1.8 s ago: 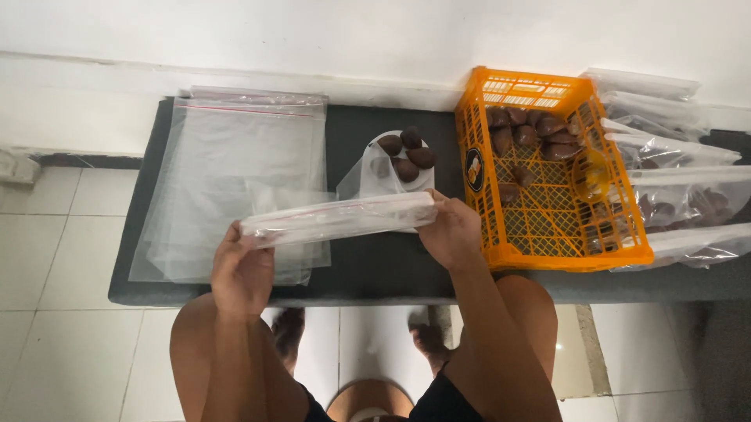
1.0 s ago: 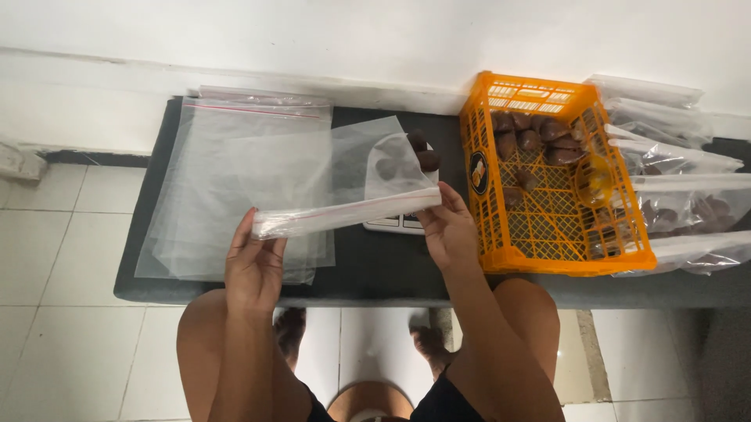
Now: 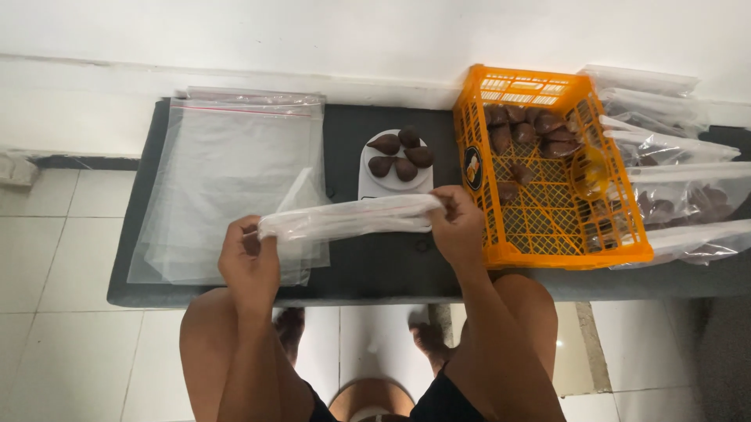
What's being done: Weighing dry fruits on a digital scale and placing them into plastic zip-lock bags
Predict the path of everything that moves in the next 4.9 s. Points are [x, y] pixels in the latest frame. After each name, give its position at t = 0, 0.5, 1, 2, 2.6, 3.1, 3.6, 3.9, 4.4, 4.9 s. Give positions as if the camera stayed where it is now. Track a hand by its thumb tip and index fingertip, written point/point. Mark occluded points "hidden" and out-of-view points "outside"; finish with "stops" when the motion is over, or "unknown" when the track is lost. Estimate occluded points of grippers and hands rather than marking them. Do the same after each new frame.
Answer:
clear zip-lock bag: [346, 218] [350, 202] [386, 228] [389, 252] [383, 269] [380, 272] [385, 275] [387, 270] [387, 270] [376, 276]
brown teardrop-shaped fruit: [405, 169] [405, 169] [405, 169] [405, 169] [405, 169] [405, 169] [405, 169] [405, 169] [402, 173] [388, 260]
left hand: [267, 231]/[263, 223] [255, 226]/[253, 220] [335, 257]/[361, 242] [383, 277]/[385, 242] [367, 295]/[386, 240] [367, 265]/[368, 240] [379, 260]/[387, 248] [367, 226]/[364, 210] [378, 237]/[369, 214] [359, 251]/[358, 234]
right hand: [434, 205]/[433, 196] [454, 194]/[448, 194] [468, 210]/[458, 200] [390, 259]/[386, 254] [400, 297]/[393, 240] [393, 274]/[378, 241] [399, 269]/[395, 262] [414, 192]/[415, 175] [397, 187]/[409, 170] [398, 275]/[391, 247]

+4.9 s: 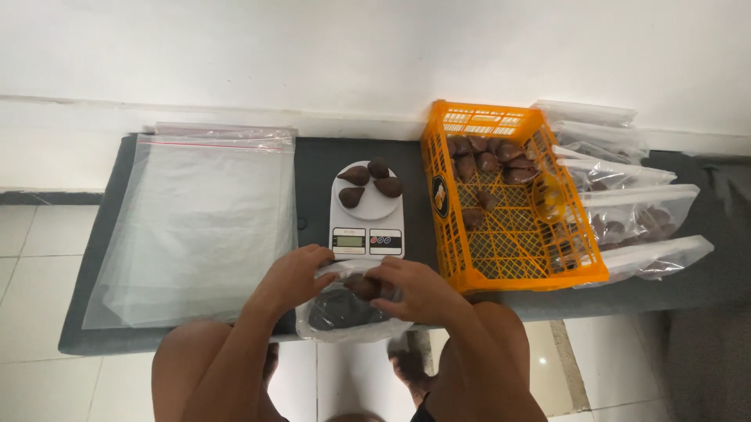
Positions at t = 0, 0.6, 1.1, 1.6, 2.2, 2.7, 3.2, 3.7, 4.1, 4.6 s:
brown teardrop-shaped fruit: [363, 286] [340, 276] stops
brown teardrop-shaped fruit: [388, 186] [388, 186] [388, 186] [385, 198] [387, 251] [375, 276] stops
brown teardrop-shaped fruit: [350, 197] [350, 197] [350, 197] [350, 197] [350, 197] [350, 197] [350, 197] [350, 197] [354, 194] [375, 272]
left hand: [334, 278]/[334, 261] [330, 263]/[331, 251] [333, 267]/[333, 253] [329, 267]/[330, 254] [329, 268]/[331, 253] [329, 269]/[332, 254] [330, 264]/[334, 253] [336, 245]/[335, 231] [361, 204]/[346, 185] [366, 281]/[377, 257]
right hand: [373, 300]/[366, 273] [353, 292]/[350, 267] [393, 232]/[399, 201] [386, 218]/[382, 187] [391, 242]/[392, 228] [377, 290]/[383, 278] [372, 263]/[371, 259] [406, 229]/[408, 233] [404, 227]/[407, 229] [416, 218]/[418, 222]

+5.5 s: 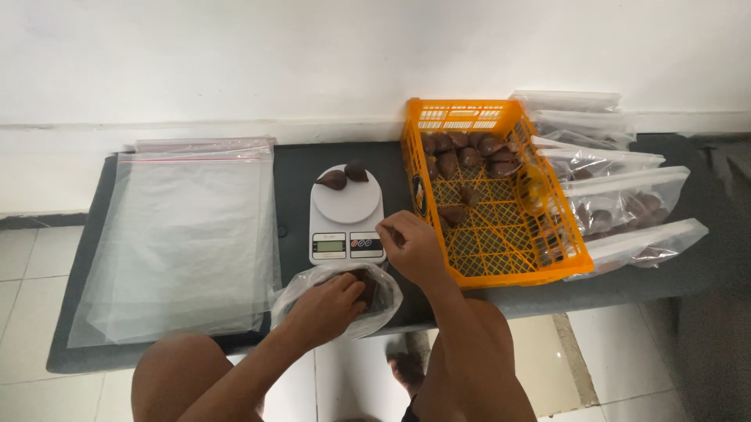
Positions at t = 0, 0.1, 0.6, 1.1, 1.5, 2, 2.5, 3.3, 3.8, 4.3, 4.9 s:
brown teardrop-shaped fruit: [333, 179] [333, 179] [333, 179] [334, 191] [326, 266] [320, 304] [312, 303] [300, 302] [300, 302] [300, 302] hidden
dark brown teardrop-shaped fruit: [356, 172] [356, 172] [356, 172] [356, 172] [356, 172] [356, 172] [356, 172] [356, 172] [351, 173] [347, 224] [317, 294]
left hand: [364, 307]/[361, 291] [350, 288]/[347, 279] [324, 210]/[323, 204] [331, 201]/[331, 185] [323, 271]/[322, 246] [314, 284]/[310, 265] [308, 284]/[307, 271] [321, 218]/[319, 207] [355, 197]/[357, 179] [352, 229]/[344, 215] [299, 296]/[300, 290]
right hand: [377, 226]/[380, 229] [371, 231]/[375, 226] [359, 232]/[359, 225] [362, 230]/[363, 225] [340, 265]/[329, 228] [334, 318]/[326, 292] [308, 306]/[307, 297] [379, 223]/[381, 231] [397, 213]/[398, 222] [364, 243]/[367, 223] [352, 315]/[326, 299]

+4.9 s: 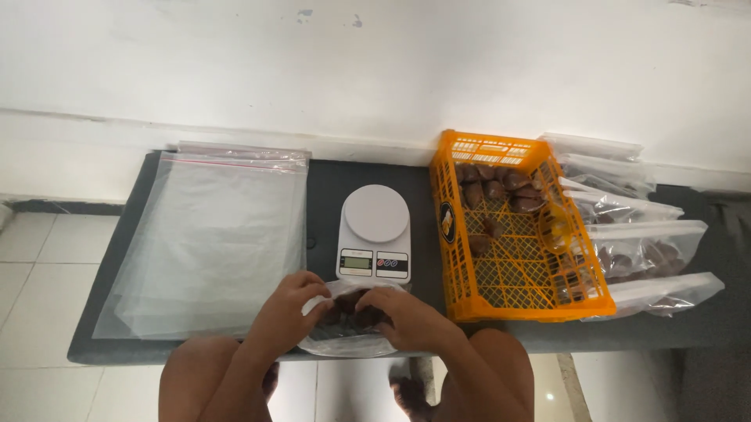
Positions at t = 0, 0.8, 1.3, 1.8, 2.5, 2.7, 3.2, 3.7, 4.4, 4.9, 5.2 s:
clear zip-lock bag: [352, 319] [357, 319] [361, 291] [347, 288] [359, 285] [357, 286] [348, 287] [356, 275] [346, 288] [346, 287] [354, 288]
left hand: [330, 304]/[330, 298] [306, 311]/[299, 314] [306, 282]/[314, 283] [267, 280]/[271, 275] [298, 285]/[298, 279] [303, 287]/[295, 288] [276, 286]/[280, 280] [265, 291]/[278, 274] [262, 279]/[266, 270] [277, 285]/[287, 271] [269, 295]/[276, 279]
right hand: [382, 328]/[358, 309] [393, 300]/[405, 301] [416, 292]/[401, 262] [428, 267]/[421, 254] [417, 272]/[417, 263] [410, 274]/[417, 268] [431, 264]/[425, 266] [443, 264]/[431, 258] [438, 259]/[432, 259] [428, 264]/[420, 259] [432, 266]/[428, 263]

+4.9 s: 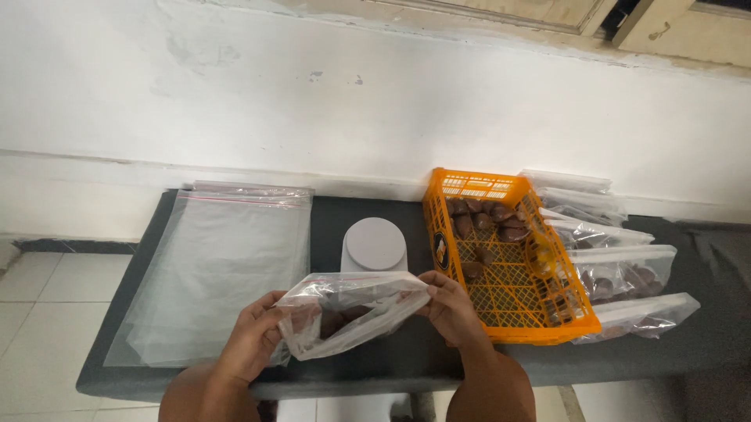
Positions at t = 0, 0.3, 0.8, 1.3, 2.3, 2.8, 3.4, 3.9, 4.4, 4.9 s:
clear zip-lock bag: [352, 313] [359, 313] [356, 312] [353, 317] [365, 325] [370, 316] [350, 285] [301, 215] [297, 248] [306, 247]
left hand: [289, 309]/[297, 297] [282, 318]/[288, 304] [292, 312]/[281, 325] [289, 306]/[309, 304] [282, 320]/[286, 322] [278, 315]/[294, 309] [251, 239]/[251, 233] [215, 231]/[215, 220] [229, 303]/[234, 291] [257, 297]/[251, 295]
right hand: [428, 287]/[420, 283] [431, 288]/[428, 286] [426, 288]/[431, 289] [433, 293]/[415, 285] [447, 292]/[447, 300] [474, 298]/[449, 280] [454, 232]/[449, 223] [380, 225]/[380, 214] [365, 294]/[362, 282] [371, 273]/[377, 274]

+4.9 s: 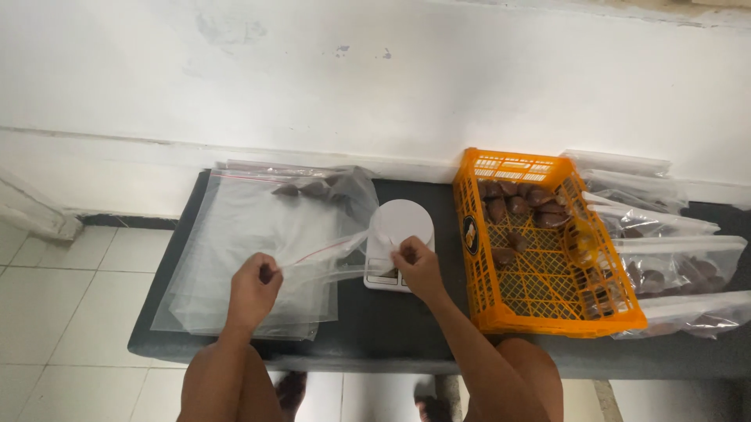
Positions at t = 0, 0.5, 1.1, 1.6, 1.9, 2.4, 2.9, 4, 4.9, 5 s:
clear zip-lock bag: [327, 226] [334, 232] [331, 239] [331, 244] [330, 243] [334, 237] [334, 242] [325, 247] [325, 256] [325, 255]
left hand: [280, 273]/[274, 272] [268, 280]/[265, 272] [275, 288]/[276, 279] [284, 296]/[273, 291] [283, 293]/[278, 285] [262, 286]/[257, 281] [270, 305]/[276, 293] [266, 315]/[267, 305] [250, 336]/[273, 306] [251, 335]/[275, 308]
right hand: [393, 255]/[398, 256] [411, 260]/[408, 248] [407, 270]/[404, 258] [391, 277]/[394, 269] [386, 282]/[391, 277] [415, 262]/[415, 257] [412, 264]/[410, 260] [402, 292]/[403, 277] stops

